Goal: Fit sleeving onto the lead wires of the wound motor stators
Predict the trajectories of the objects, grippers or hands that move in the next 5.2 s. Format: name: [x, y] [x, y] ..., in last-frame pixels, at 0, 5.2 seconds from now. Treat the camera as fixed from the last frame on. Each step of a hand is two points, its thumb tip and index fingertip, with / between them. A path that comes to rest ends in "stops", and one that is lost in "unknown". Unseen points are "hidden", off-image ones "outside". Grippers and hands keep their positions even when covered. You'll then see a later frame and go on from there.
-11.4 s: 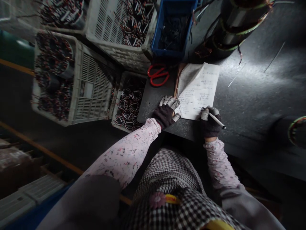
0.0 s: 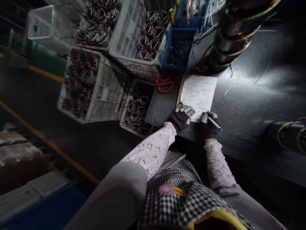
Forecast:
wound motor stator with lead wires: [286, 135] outside
left hand: [190, 118]/[192, 111] outside
right hand: [204, 115]/[204, 113] outside

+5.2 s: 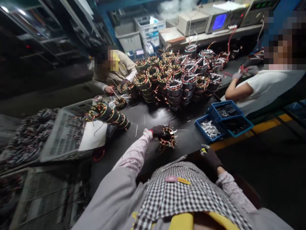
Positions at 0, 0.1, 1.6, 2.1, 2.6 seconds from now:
yellow-handled awl: [203, 151] [202, 154] hidden hidden [180, 140]
left hand: [164, 135]/[167, 129] [166, 130]/[168, 123] [174, 147]/[167, 147] stops
right hand: [200, 151]/[198, 147] [199, 151]/[197, 147] [186, 143]/[184, 145] unknown

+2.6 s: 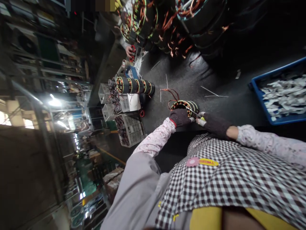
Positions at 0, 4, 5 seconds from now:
yellow-handled awl: [199, 116] [227, 90] [227, 90]
right hand: [196, 119]/[194, 117] outside outside

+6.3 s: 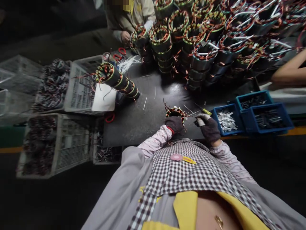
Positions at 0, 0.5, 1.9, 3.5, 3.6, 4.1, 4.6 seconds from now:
black sleeving pieces: [193, 116] [187, 117] [186, 119] [183, 118] [183, 117] [173, 113] [183, 111]
left hand: [182, 125]/[178, 122] [181, 125]/[178, 122] [181, 130]/[177, 127] [180, 130]/[177, 128] [180, 130]/[176, 129] [180, 133]/[176, 129] [182, 134]/[178, 127]
right hand: [195, 117]/[195, 117] [187, 118]/[187, 118] [189, 120]/[187, 121] [186, 117]/[183, 117] [184, 117]/[182, 117] [177, 114]/[175, 112] [181, 102]/[176, 109]

